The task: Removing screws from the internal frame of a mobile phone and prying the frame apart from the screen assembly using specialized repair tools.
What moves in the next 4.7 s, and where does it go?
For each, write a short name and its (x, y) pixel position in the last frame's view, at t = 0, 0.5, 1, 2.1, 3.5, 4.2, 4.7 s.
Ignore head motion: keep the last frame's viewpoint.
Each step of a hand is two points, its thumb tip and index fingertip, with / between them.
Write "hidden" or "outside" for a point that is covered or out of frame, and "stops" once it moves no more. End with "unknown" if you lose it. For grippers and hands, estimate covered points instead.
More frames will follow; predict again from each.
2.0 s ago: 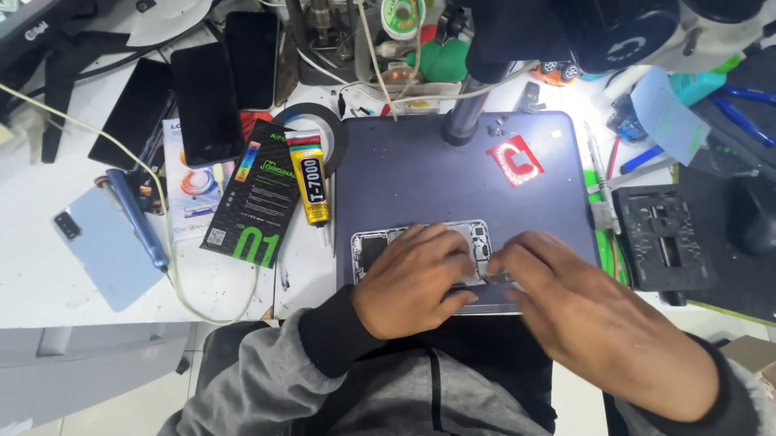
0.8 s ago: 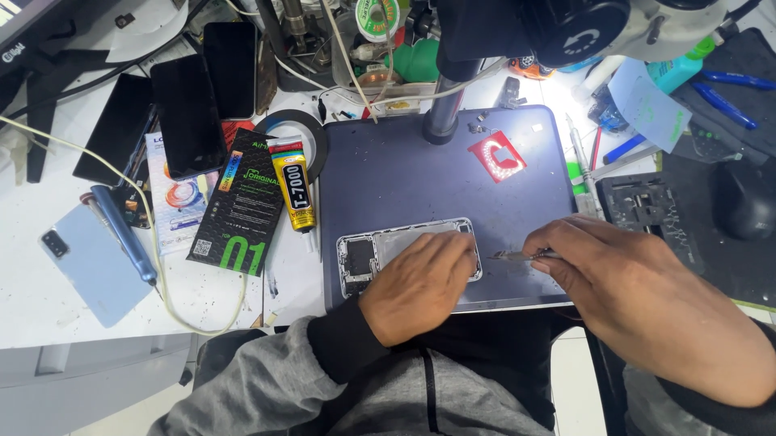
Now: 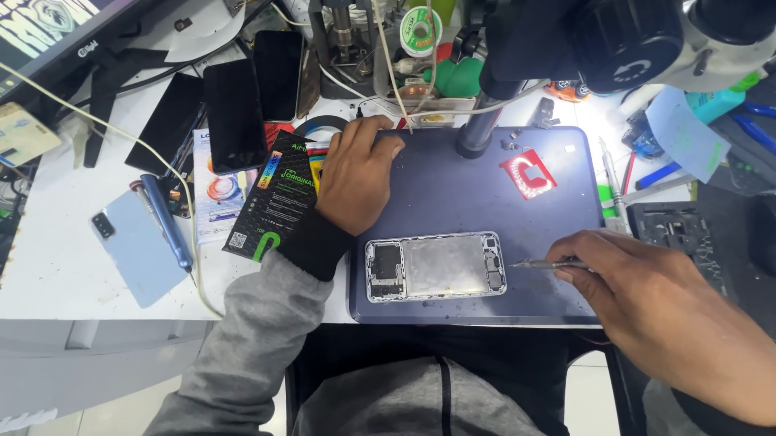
opened phone frame with silver inner plate: (435, 266) (438, 269) (433, 249) (422, 269) (417, 266) (422, 263) (424, 260)
slim metal blade tool: (560, 264) (565, 262) (635, 234) (522, 228) (513, 228) (519, 227) (536, 252)
left hand: (389, 151)/(398, 147) (422, 311)/(401, 244) (446, 255)/(414, 178) (470, 309)/(462, 240) (463, 300)/(451, 240) (465, 234)/(460, 243) (460, 218)/(450, 225)
right hand: (566, 280)/(551, 261) (572, 276)/(560, 259) (666, 248)/(659, 234) (511, 232)/(521, 228) (515, 238)/(511, 224) (529, 243)/(516, 225) (531, 264)/(529, 253)

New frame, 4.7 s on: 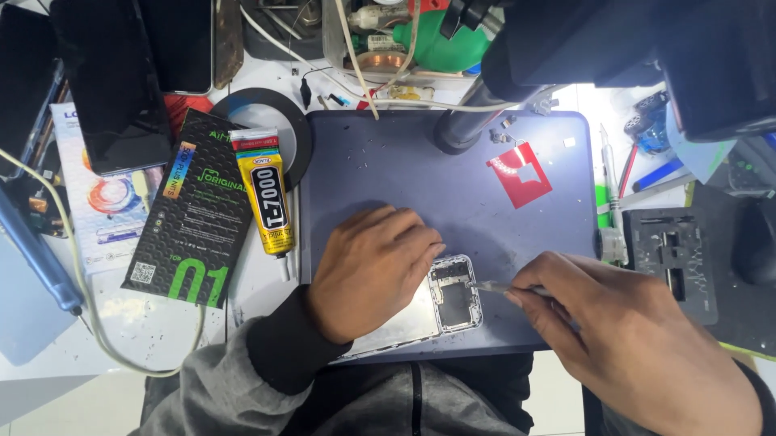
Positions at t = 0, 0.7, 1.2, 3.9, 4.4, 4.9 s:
opened phone frame with silver inner plate: (395, 306) (395, 313) (396, 315) hidden (343, 294) (343, 294)
slim metal blade tool: (531, 294) (505, 298) (510, 303) hidden hidden (497, 268)
left hand: (440, 244)/(428, 252) (446, 249)/(427, 259) (450, 263)/(444, 261) unknown
right hand: (525, 309)/(523, 294) (511, 317)/(491, 295) (529, 319)/(494, 295) unknown

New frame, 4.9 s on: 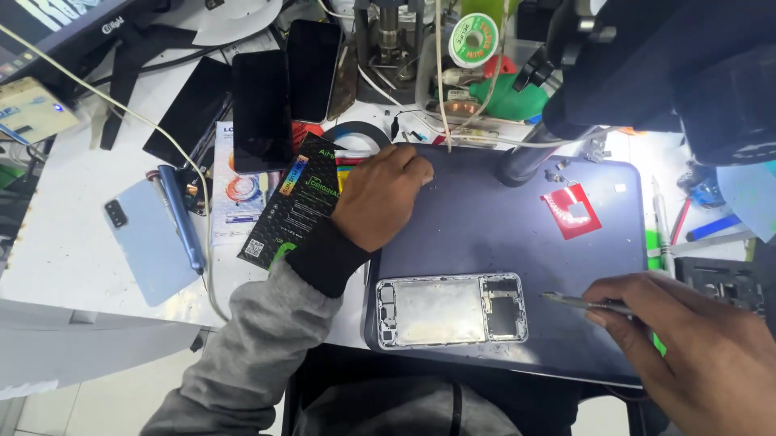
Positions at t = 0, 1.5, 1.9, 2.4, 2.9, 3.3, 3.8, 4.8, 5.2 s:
slim metal blade tool: (590, 304) (528, 315) (517, 313) (511, 310) (524, 315) (548, 314) (531, 339) (518, 345) (521, 342)
left hand: (407, 176)/(418, 184) (476, 354)/(470, 278) (475, 355)/(464, 286) (476, 355)/(468, 282) (482, 320)/(476, 294) (483, 314)/(473, 298) (474, 348)/(485, 305) (473, 347)/(475, 309) (471, 343)/(477, 309)
right hand: (601, 314)/(594, 296) (522, 327)/(532, 319) (504, 333)/(512, 313) (512, 338)/(495, 292) (528, 337)/(517, 313) (557, 334)/(545, 314) (526, 352)/(525, 342) (516, 369)/(511, 337) (516, 369)/(503, 340)

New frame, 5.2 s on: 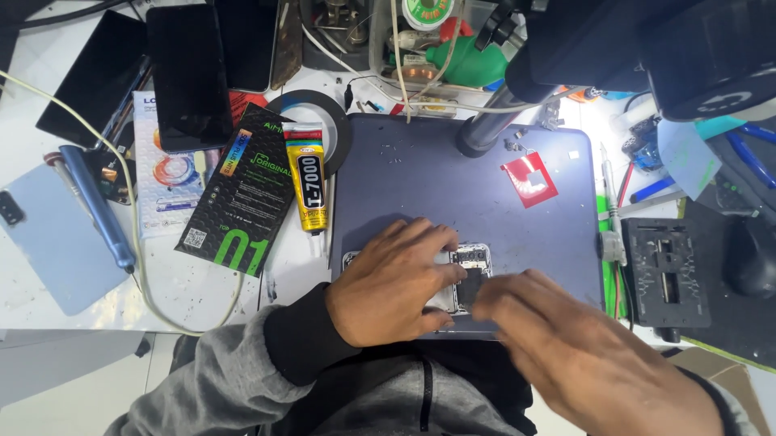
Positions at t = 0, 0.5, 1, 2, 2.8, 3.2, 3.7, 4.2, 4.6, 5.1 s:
opened phone frame with silver inner plate: (417, 281) (418, 280) (420, 281) (406, 264) stops
slim metal blade tool: (496, 312) (500, 308) (510, 306) (519, 282) (512, 283) stops
left hand: (446, 318)/(450, 282) (446, 317)/(453, 281) (452, 329)/(459, 279) (439, 301)/(443, 261) (440, 302)/(443, 260) (438, 301)/(444, 259) (440, 302)/(444, 260) (440, 301)/(443, 261) (441, 301)/(448, 256) (440, 300)/(443, 263)
right hand: (494, 340)/(480, 312) (504, 333)/(490, 311) (521, 327)/(506, 310) (516, 296)/(530, 291) (511, 309)/(506, 277) (517, 295)/(507, 279) (512, 303)/(498, 267) (504, 300)/(506, 269) (506, 293)/(496, 282) (515, 291)/(514, 282)

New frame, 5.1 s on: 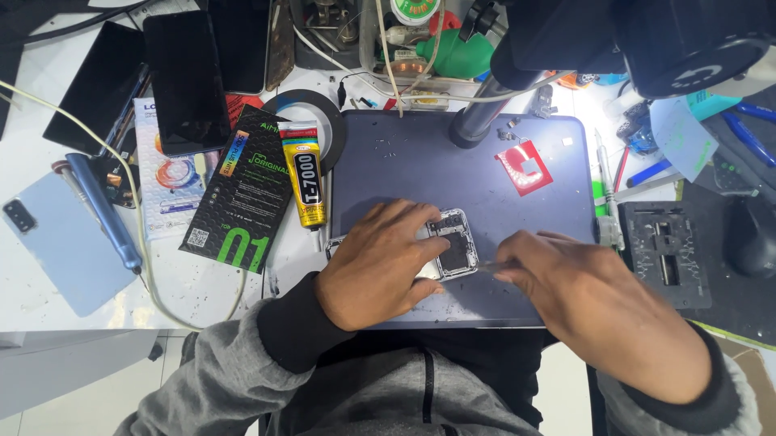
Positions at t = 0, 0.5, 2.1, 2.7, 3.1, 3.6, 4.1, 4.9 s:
opened phone frame with silver inner plate: (403, 256) (403, 256) (416, 258) (455, 203) (429, 197) (407, 182) (396, 187) (383, 181)
slim metal blade tool: (501, 265) (538, 250) hidden hidden hidden hidden hidden hidden
left hand: (436, 291)/(438, 254) (435, 292)/(442, 243) (427, 224)/(431, 206) (417, 181)/(415, 177) (403, 171)/(412, 157) (387, 151)/(375, 128) (398, 168)/(367, 134) (389, 162)/(358, 139)
right hand: (507, 278)/(506, 269) (537, 265)/(531, 249) unknown

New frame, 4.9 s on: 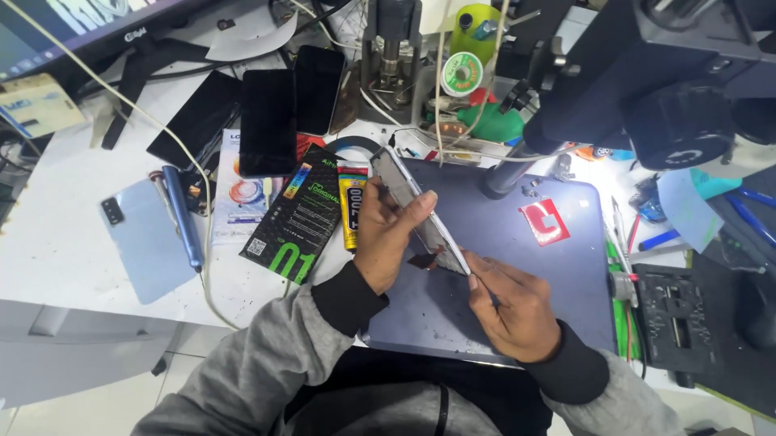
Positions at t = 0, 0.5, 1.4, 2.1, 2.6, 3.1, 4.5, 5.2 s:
opened phone frame with silver inner plate: (421, 214) (421, 215) (430, 222) (430, 223) (433, 226) (425, 231) (416, 240) (431, 243)
left hand: (428, 200)/(402, 179) (429, 200)/(403, 166) (462, 239)/(416, 178) (468, 253)/(414, 181) (468, 264)/(417, 187) (462, 263)/(411, 198) (395, 183)/(466, 181) (429, 205)/(430, 175)
right hand: (473, 280)/(464, 251) (474, 278)/(458, 254) (479, 265)/(469, 257) (468, 230)/(452, 218) (473, 222)/(459, 227) (465, 227)/(460, 211) (445, 275)/(445, 251) (455, 270)/(452, 249)

